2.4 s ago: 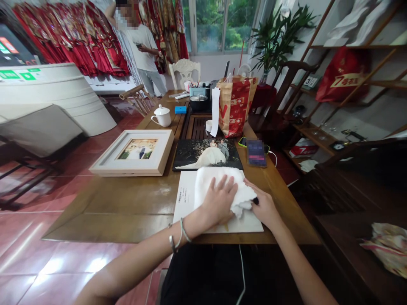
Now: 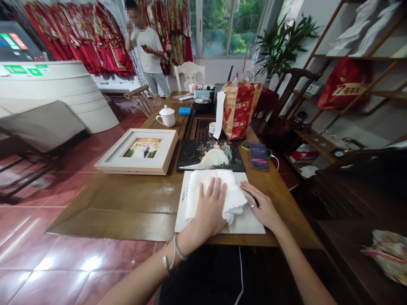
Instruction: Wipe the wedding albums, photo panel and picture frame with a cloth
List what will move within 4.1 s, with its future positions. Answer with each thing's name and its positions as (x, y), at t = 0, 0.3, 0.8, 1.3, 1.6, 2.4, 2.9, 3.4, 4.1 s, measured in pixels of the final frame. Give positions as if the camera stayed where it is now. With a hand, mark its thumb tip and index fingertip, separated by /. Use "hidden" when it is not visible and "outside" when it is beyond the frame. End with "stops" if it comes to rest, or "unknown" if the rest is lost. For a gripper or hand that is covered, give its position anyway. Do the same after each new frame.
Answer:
white cloth: (214, 196) (215, 240) (205, 188) (205, 230) (203, 194) (201, 207) (198, 186) (198, 225) (199, 220)
left hand: (226, 214)/(226, 184) (227, 280)/(228, 223) (218, 201)/(221, 177) (209, 265)/(227, 219) (213, 210)/(222, 186) (210, 227)/(221, 198) (205, 201)/(216, 178) (208, 251)/(222, 216) (210, 244)/(221, 209)

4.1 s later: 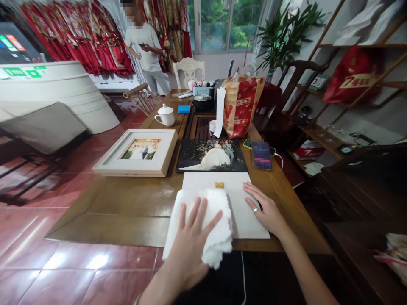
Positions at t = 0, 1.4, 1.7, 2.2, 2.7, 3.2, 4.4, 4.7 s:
white cloth: (200, 225) (218, 190) (227, 207) (236, 234) (220, 186) (227, 180) (200, 217) (202, 187)
left hand: (212, 249)/(222, 213) (234, 205)/(233, 180) (247, 229)/(243, 196) (258, 270)/(255, 220) (235, 198)/(237, 178) (243, 187)/(243, 183) (213, 242)/(224, 209) (213, 200)/(219, 177)

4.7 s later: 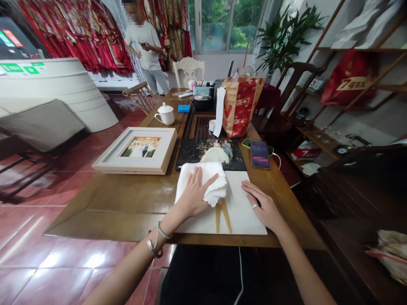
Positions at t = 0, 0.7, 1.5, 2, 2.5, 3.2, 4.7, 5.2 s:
white cloth: (201, 185) (204, 204) (203, 230) (204, 185) (212, 188) (201, 229) (216, 228) (218, 190)
left hand: (212, 198)/(217, 176) (213, 221)/(221, 193) (214, 259)/(224, 217) (215, 198)/(219, 174) (223, 207)/(229, 182) (211, 257)/(222, 216) (227, 263)/(237, 216) (232, 209)/(233, 182)

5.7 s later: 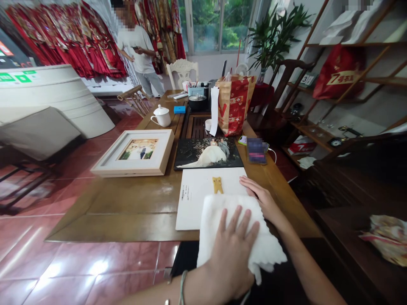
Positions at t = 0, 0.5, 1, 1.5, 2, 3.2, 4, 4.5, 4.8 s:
white cloth: (237, 236) (223, 177) (216, 176) (228, 234) (221, 188) (213, 227) (201, 204) (194, 190) (189, 195)
left hand: (260, 275)/(260, 225) (234, 186)/(240, 171) (222, 187)/(230, 171) (250, 271)/(251, 226) (233, 201)/(235, 179) (214, 262)/(235, 218) (206, 228)/(217, 195) (204, 206)/(209, 182) (200, 211)/(206, 186)

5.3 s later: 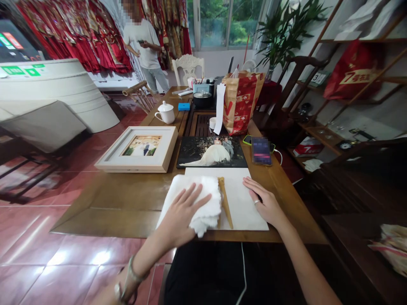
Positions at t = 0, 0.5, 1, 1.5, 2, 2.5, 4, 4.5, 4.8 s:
white cloth: (191, 204) (194, 188) (196, 202) (195, 186) (195, 224) (212, 181) (206, 224) (202, 184) (228, 224)
left hand: (197, 222)/(211, 196) (201, 205)/(210, 183) (202, 224)/(214, 196) (203, 201)/(212, 181) (201, 247)/(218, 215) (223, 194)/(227, 174) (217, 248)/(227, 211) (213, 199)/(219, 177) (247, 260)/(248, 213)

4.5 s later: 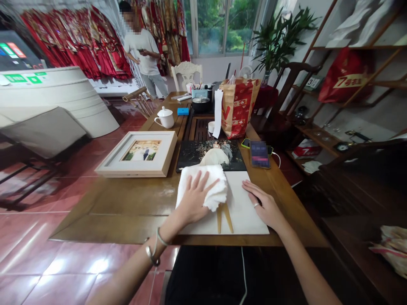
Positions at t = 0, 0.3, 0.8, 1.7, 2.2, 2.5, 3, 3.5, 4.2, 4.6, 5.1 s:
white cloth: (202, 188) (228, 228) (232, 206) (235, 177) (205, 187) (211, 228) (205, 183) (206, 219) (204, 221) (202, 190) (202, 217)
left hand: (213, 203)/(219, 180) (248, 265)/(248, 217) (253, 232)/(247, 193) (250, 180)/(251, 177) (214, 200)/(222, 181) (214, 262)/(237, 221) (214, 196)/(220, 176) (210, 249)/(228, 213) (217, 245)/(222, 207) (211, 204)/(214, 181) (215, 237)/(220, 205)

